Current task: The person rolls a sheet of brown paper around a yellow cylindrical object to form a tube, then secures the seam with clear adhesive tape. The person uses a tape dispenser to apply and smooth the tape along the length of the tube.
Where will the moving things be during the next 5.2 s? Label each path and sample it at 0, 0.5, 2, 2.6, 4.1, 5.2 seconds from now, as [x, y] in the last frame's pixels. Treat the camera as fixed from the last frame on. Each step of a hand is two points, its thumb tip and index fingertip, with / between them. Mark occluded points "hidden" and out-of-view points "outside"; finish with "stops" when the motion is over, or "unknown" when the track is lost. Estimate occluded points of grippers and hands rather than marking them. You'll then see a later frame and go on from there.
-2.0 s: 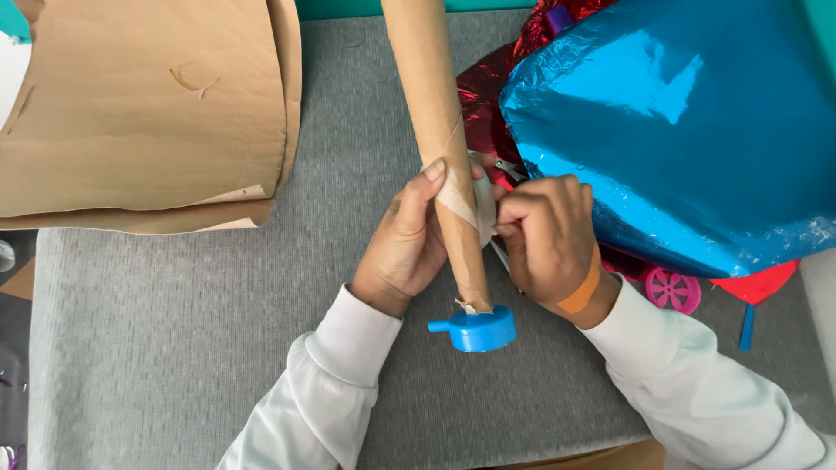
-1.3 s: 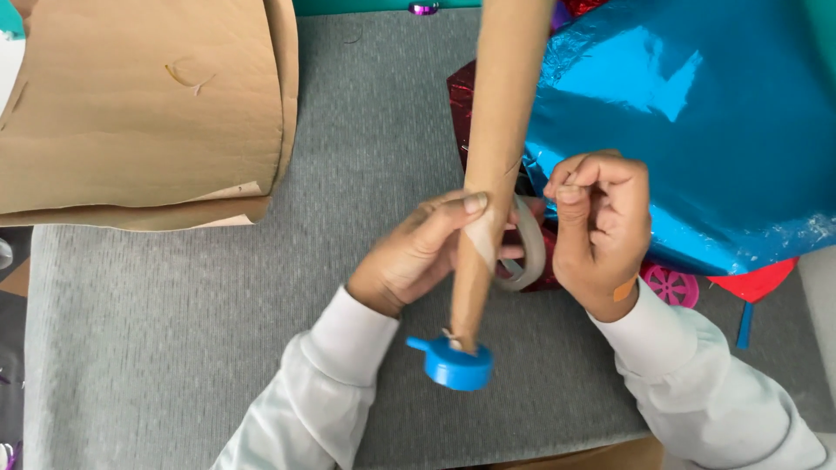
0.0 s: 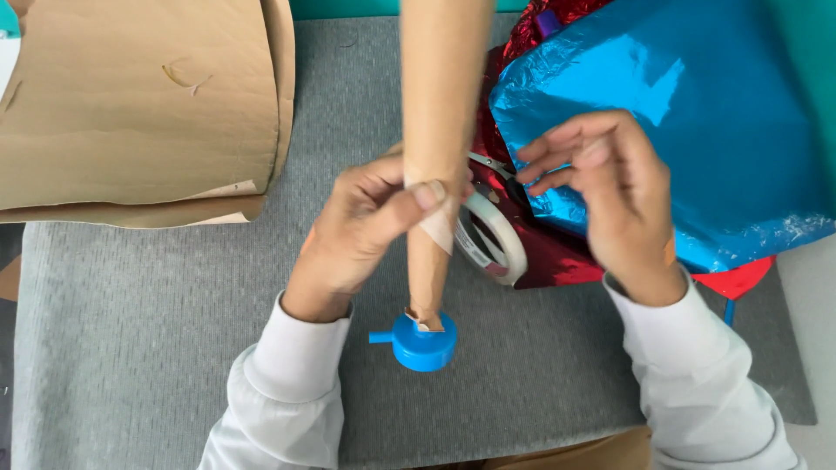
brown paper tube with blue cap: [436, 144] [407, 145] [443, 149] [447, 149] [517, 163] [516, 156]
roll of clear tape: [490, 238] [471, 224] [483, 243] [483, 253] [518, 257] [511, 286]
left hand: [441, 188]/[464, 191] [406, 167]/[447, 172] [439, 195]/[471, 197] [444, 198]/[475, 195] [490, 252]/[509, 244] [492, 265]/[514, 230]
right hand: [587, 146]/[555, 142] [492, 222]/[494, 224] [472, 243]/[474, 223] [476, 263]/[471, 229] [557, 188]/[555, 190] [546, 210]/[544, 207]

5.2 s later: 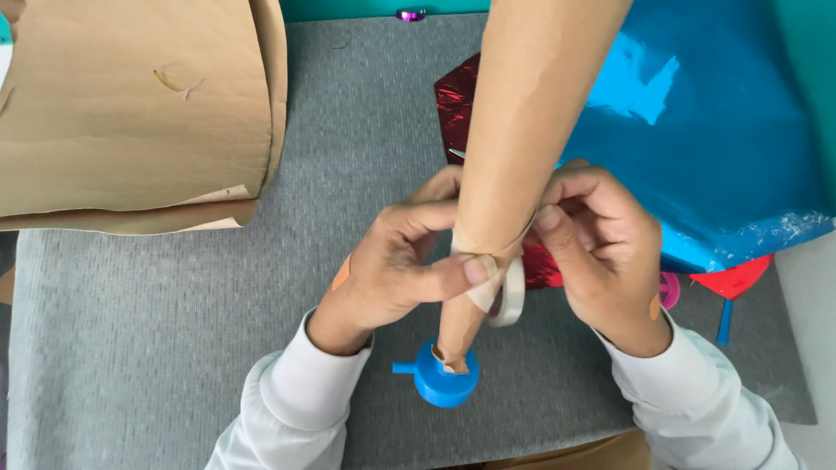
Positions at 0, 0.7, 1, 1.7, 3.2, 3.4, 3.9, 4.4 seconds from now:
brown paper tube with blue cap: [512, 157] [464, 156] [438, 147] [433, 144] [429, 149] [393, 146] [400, 151] [474, 160]
roll of clear tape: [508, 287] [474, 260] [461, 250] [456, 247] [456, 195] [447, 216] [451, 214] hidden
black-handled scissors: [457, 154] [457, 154] [457, 154] [488, 199] [521, 217] [538, 234] [498, 183] hidden
left hand: [488, 266]/[511, 230] [464, 223]/[478, 220] [444, 199]/[461, 205] [439, 191]/[456, 202] [434, 190]/[463, 190] [395, 171]/[432, 173] [409, 178]/[445, 176] [476, 238]/[500, 211]
right hand: [544, 211]/[541, 207] [578, 171]/[538, 173] [504, 199]/[494, 189] [527, 209]/[491, 178] [541, 241]/[526, 200] [563, 259]/[533, 217] [521, 195]/[517, 184] [498, 212]/[487, 202]

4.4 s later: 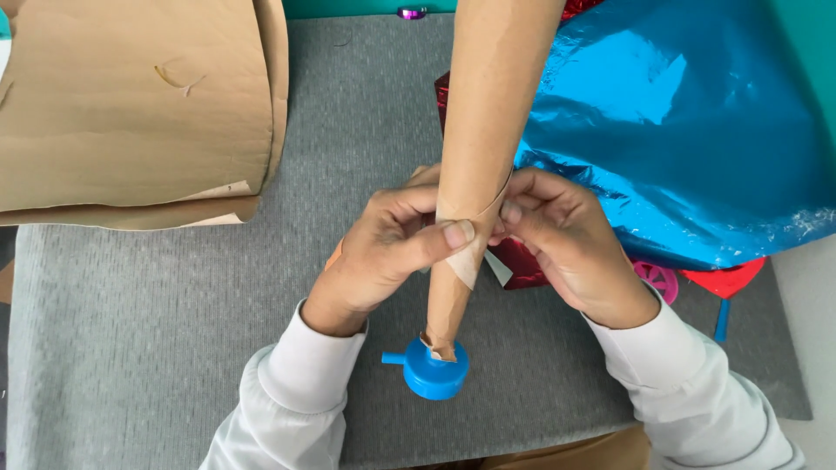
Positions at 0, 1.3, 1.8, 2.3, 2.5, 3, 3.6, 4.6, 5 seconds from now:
brown paper tube with blue cap: [478, 157] [470, 154] [458, 156] [453, 157] [459, 157] [480, 164] [483, 171] [490, 151] [496, 149]
roll of clear tape: hidden hidden hidden hidden hidden [441, 165] [441, 168] [434, 139] [451, 129]
left hand: [481, 234]/[504, 208] [468, 216]/[486, 221] [456, 205]/[486, 204] [453, 202]/[488, 207] [456, 207]/[485, 217] [468, 227]/[490, 236] [465, 221]/[501, 231] [478, 200]/[483, 225] [483, 192]/[490, 211]
right hand: [501, 210]/[489, 200] [492, 239]/[516, 215] [499, 233]/[488, 237] [482, 237]/[483, 223] [497, 235]/[504, 225] [501, 225]/[495, 194] [512, 226]/[511, 219] [551, 208]/[578, 207] [519, 225]/[548, 224]

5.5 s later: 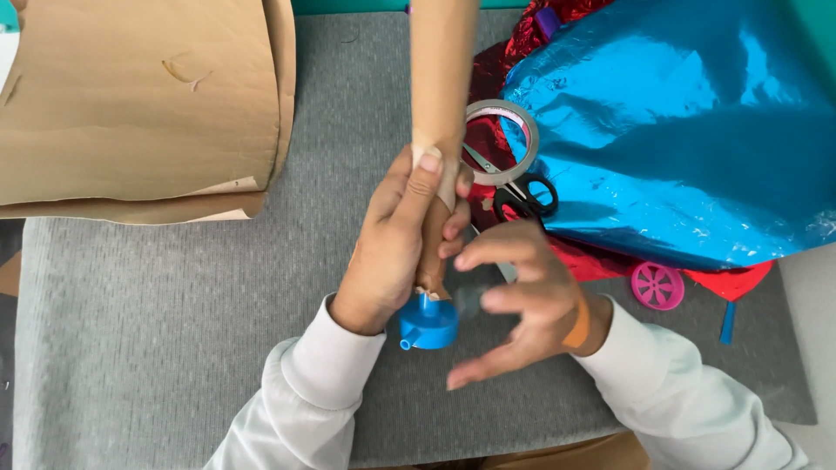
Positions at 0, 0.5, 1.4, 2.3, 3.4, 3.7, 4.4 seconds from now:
brown paper tube with blue cap: [438, 131] [429, 125] [470, 136] [505, 144] [531, 180] [545, 175] [516, 156]
left hand: [436, 155]/[452, 173] [427, 147]/[462, 152] [452, 171]/[486, 184] [481, 198]/[501, 202] [504, 222]/[527, 225] [501, 221]/[531, 227] [480, 201]/[505, 217]
right hand: [451, 392]/[484, 304] [432, 316]/[518, 269] [564, 205]/[556, 195] [510, 208]/[517, 205] [502, 229]/[510, 186] [506, 210]/[518, 157] [504, 201]/[543, 146]

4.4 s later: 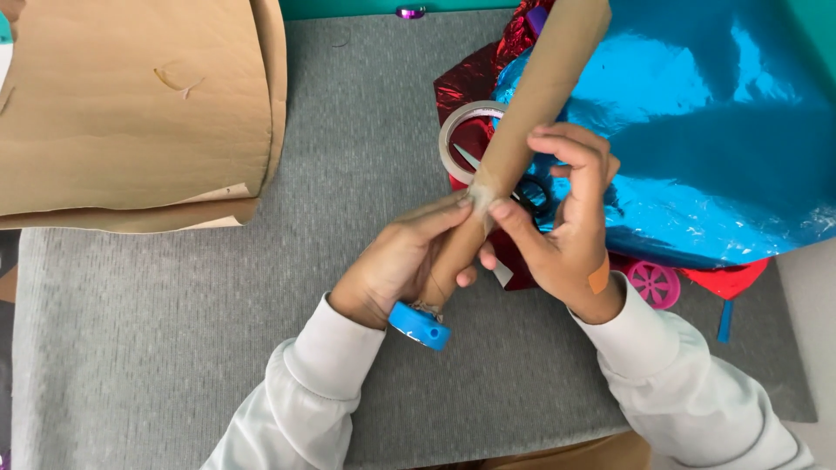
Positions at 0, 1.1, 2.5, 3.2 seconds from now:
brown paper tube with blue cap: [507, 154] [427, 136] [397, 136] [623, 63]
left hand: [472, 200]/[498, 216] [430, 173]/[429, 148] [445, 186]/[438, 162] [472, 201]/[477, 161]
right hand: [495, 200]/[533, 144] [461, 232]/[461, 186] [532, 171]/[450, 199] [623, 101]/[567, 111]

